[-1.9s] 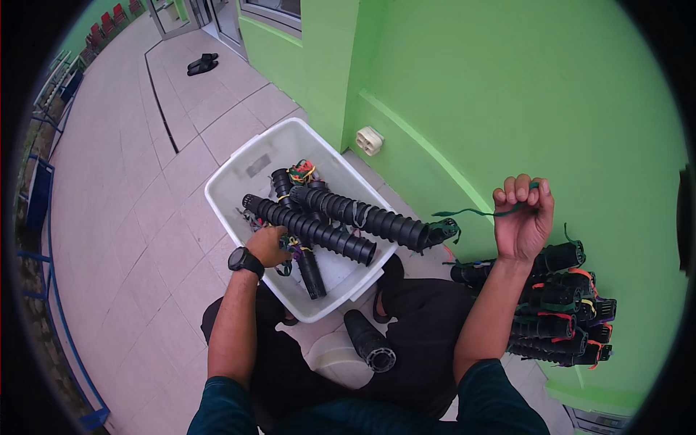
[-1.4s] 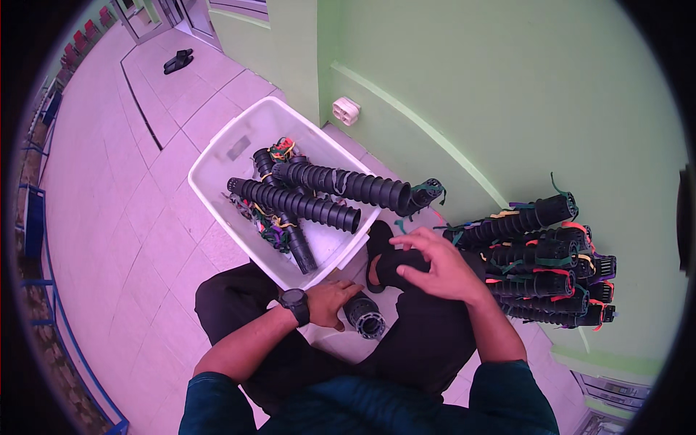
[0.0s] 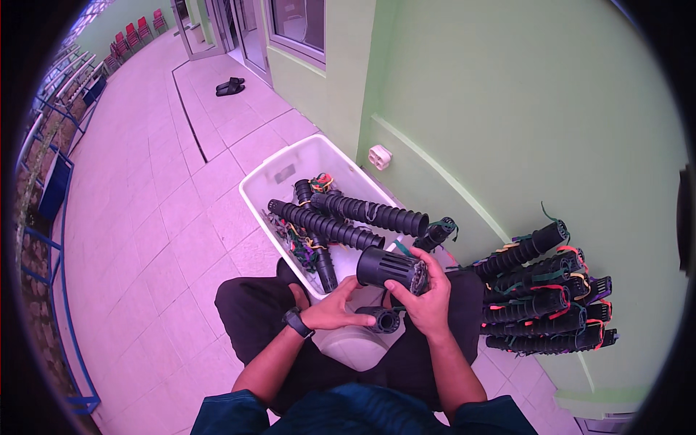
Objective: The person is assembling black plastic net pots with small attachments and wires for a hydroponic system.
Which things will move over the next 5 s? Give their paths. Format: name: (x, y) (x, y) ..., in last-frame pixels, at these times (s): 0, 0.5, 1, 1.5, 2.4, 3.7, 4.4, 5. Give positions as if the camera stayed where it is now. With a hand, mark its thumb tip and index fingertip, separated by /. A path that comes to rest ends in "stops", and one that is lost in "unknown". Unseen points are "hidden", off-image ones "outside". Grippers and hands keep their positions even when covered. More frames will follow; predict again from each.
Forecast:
black slotted net pot: (390, 270) (342, 249) (331, 242) (333, 245) (337, 242) (339, 247) (343, 247) (352, 248)
green fabric wick strip: (405, 251) (387, 274) (395, 254) (389, 252) (393, 252) (388, 255) (388, 259) (386, 264)
left hand: (372, 316)/(369, 276) (339, 252)/(347, 242) (337, 255)/(346, 239) (338, 257)/(346, 239) (346, 258)/(353, 245) (348, 269)/(364, 249) (350, 271)/(364, 248) (352, 253)/(364, 246)
right hand: (389, 284)/(412, 253) (391, 283)/(393, 264) (397, 262)/(403, 247) (396, 257)/(395, 249) (391, 257)/(393, 244) (385, 259)/(393, 243) (384, 267)/(387, 259) (389, 269)/(389, 262)

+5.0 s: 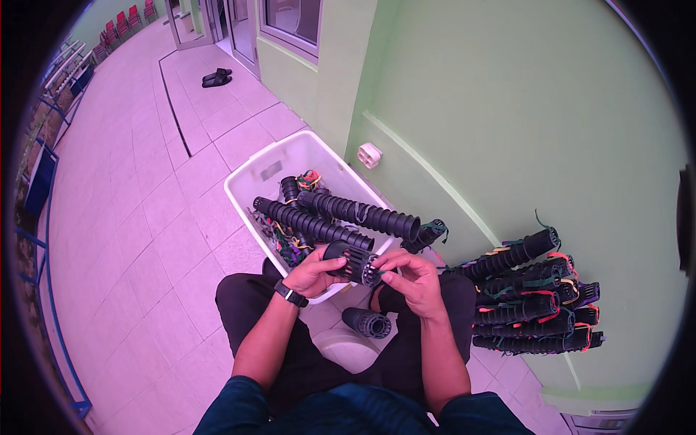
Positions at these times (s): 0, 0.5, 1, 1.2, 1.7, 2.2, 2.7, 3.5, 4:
black slotted net pot: (352, 264) (354, 264) (352, 262) (352, 262) (352, 262) (358, 251) (383, 247) (422, 249) (446, 223)
green fabric wick strip: (381, 272) (391, 269) (390, 273) (378, 274) (377, 274) (375, 275) (373, 267) (380, 244) (445, 226)
left hand: (343, 258)/(354, 250) (342, 257)/(353, 248) (344, 256)/(350, 250) (340, 256)/(349, 247) (340, 259)/(351, 246) (347, 252)/(346, 238) (361, 263)/(355, 260) (333, 241)/(332, 242) (323, 249)/(320, 244)
right hand: (384, 277)/(383, 270) (415, 257)/(410, 253) (409, 277)/(403, 271) (386, 275)/(382, 270) (368, 274)/(368, 272) (357, 279)/(360, 271) (365, 269)/(372, 258) (419, 256)/(441, 232) (448, 228)/(459, 211)

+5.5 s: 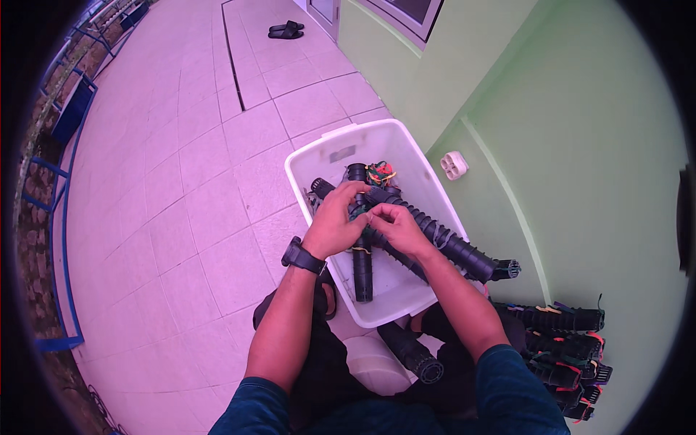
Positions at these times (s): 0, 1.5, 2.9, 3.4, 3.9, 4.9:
black slotted net pot: (424, 365) (425, 344) (427, 358) (427, 398) (427, 400) (428, 359)
green fabric wick strip: (364, 214) (434, 350) (477, 360) (447, 342) (450, 343) (466, 373)
tangle of green and purple wick strips: (356, 215) (383, 286) stops
left hand: (368, 212)/(369, 190) (409, 350)/(410, 321) (413, 332)/(418, 328) (452, 344)/(461, 344) (460, 361)/(452, 368) (408, 361)/(416, 331)
right hand: (367, 219)/(366, 222) (422, 363)/(445, 339) (493, 359)/(490, 348) (465, 373)/(473, 352) (461, 351)/(461, 335) (479, 360)/(478, 352)

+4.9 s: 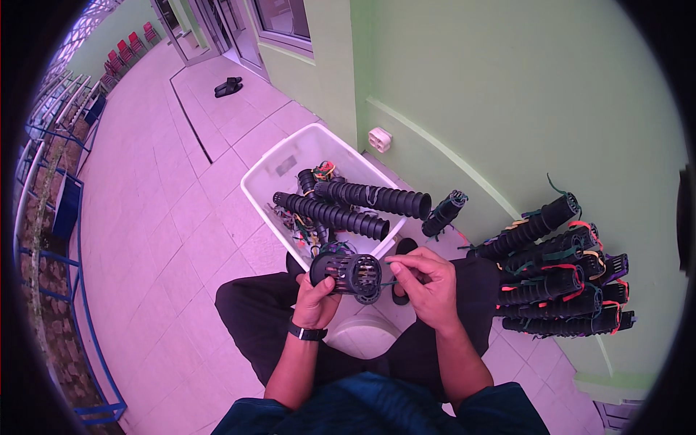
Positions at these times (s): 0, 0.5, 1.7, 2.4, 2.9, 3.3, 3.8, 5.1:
black slotted net pot: (347, 275) (349, 278) (357, 283) (350, 285) (358, 280) (354, 281) (355, 281) (456, 223)
green fabric wick strip: (389, 282) (397, 270) (399, 272) (387, 272) (399, 276) (383, 285) (378, 286) (433, 220)
left hand: (328, 280)/(336, 258) (336, 288)/(341, 261) (348, 295)/(359, 266) (337, 293)/(350, 268) (343, 267)/(351, 262) (338, 267)/(347, 261) (339, 268)/(349, 262) (346, 258)/(343, 246)
right hand: (396, 265)/(392, 258) (389, 270)/(390, 266) (393, 274)/(392, 250) (385, 291)/(380, 282) (405, 285)/(396, 278) (383, 291)/(378, 284) (372, 293)/(370, 288) (455, 229)/(475, 205)

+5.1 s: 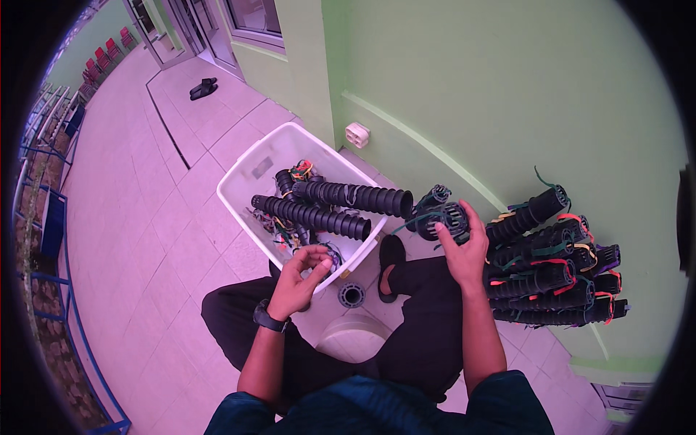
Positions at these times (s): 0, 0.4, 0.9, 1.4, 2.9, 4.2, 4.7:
black slotted net pot: (442, 223) (443, 193) stops
black slotted net pot: (351, 295) (351, 295) (351, 295) (351, 295) (351, 295) (376, 295) (382, 279)
short stack of black net pots: (350, 295) (350, 295) (350, 295) (350, 295) (350, 295) (366, 296) (370, 285)
green fabric wick strip: (418, 220) (438, 197) hidden hidden hidden hidden hidden
green fabric wick strip: hidden hidden hidden hidden (420, 185) (388, 313) (391, 285)
tangle of green and purple wick strips: (329, 254) (329, 254) (329, 254) (312, 258) (297, 246) (301, 251) (301, 251)
left hand: (328, 265)/(325, 252) (302, 274)/(299, 259) (261, 209)/(255, 205) (266, 205)/(261, 202) (293, 237)/(286, 230) (376, 313)/(370, 277) (382, 299)/(369, 268)
right hand: (440, 228)/(462, 202) (448, 198)/(454, 175) (347, 207)/(345, 201) (313, 252)/(315, 252) (444, 153)/(434, 142) (373, 309)/(381, 278) (370, 284)/(391, 262)

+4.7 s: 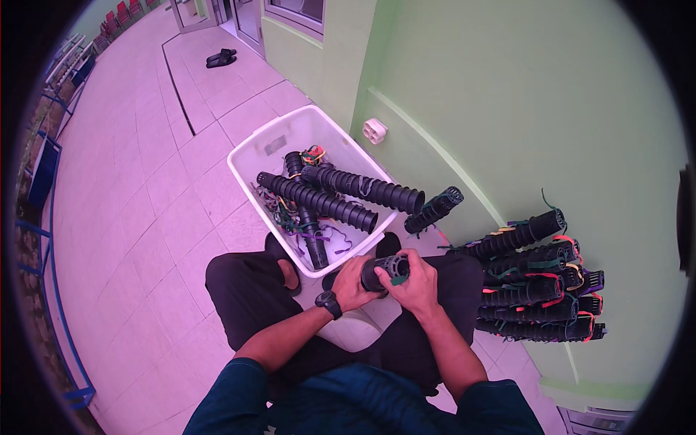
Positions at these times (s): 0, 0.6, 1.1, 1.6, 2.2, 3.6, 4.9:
black slotted net pot: (388, 271) (391, 271) (425, 228) (407, 249) (409, 255) (332, 236) (335, 241)
short stack of black net pots: (373, 276) (375, 277) (367, 277) (353, 279) (347, 277) stops
green fabric wick strip: (398, 277) (404, 281) (440, 257) (428, 270) (427, 269) (386, 237) (379, 249)
left hand: (382, 292)/(373, 260) (385, 291)/(378, 258) (370, 293)/(357, 265) (359, 292)/(351, 265) (350, 300)/(336, 267) (329, 257)/(333, 223) (327, 256)/(338, 224)
right hand: (378, 274)/(401, 255) (380, 273)/(401, 255) (411, 234)/(441, 210) (390, 263)/(423, 229) (396, 266)/(428, 233) (383, 234)/(382, 234) (370, 244)/(373, 244)

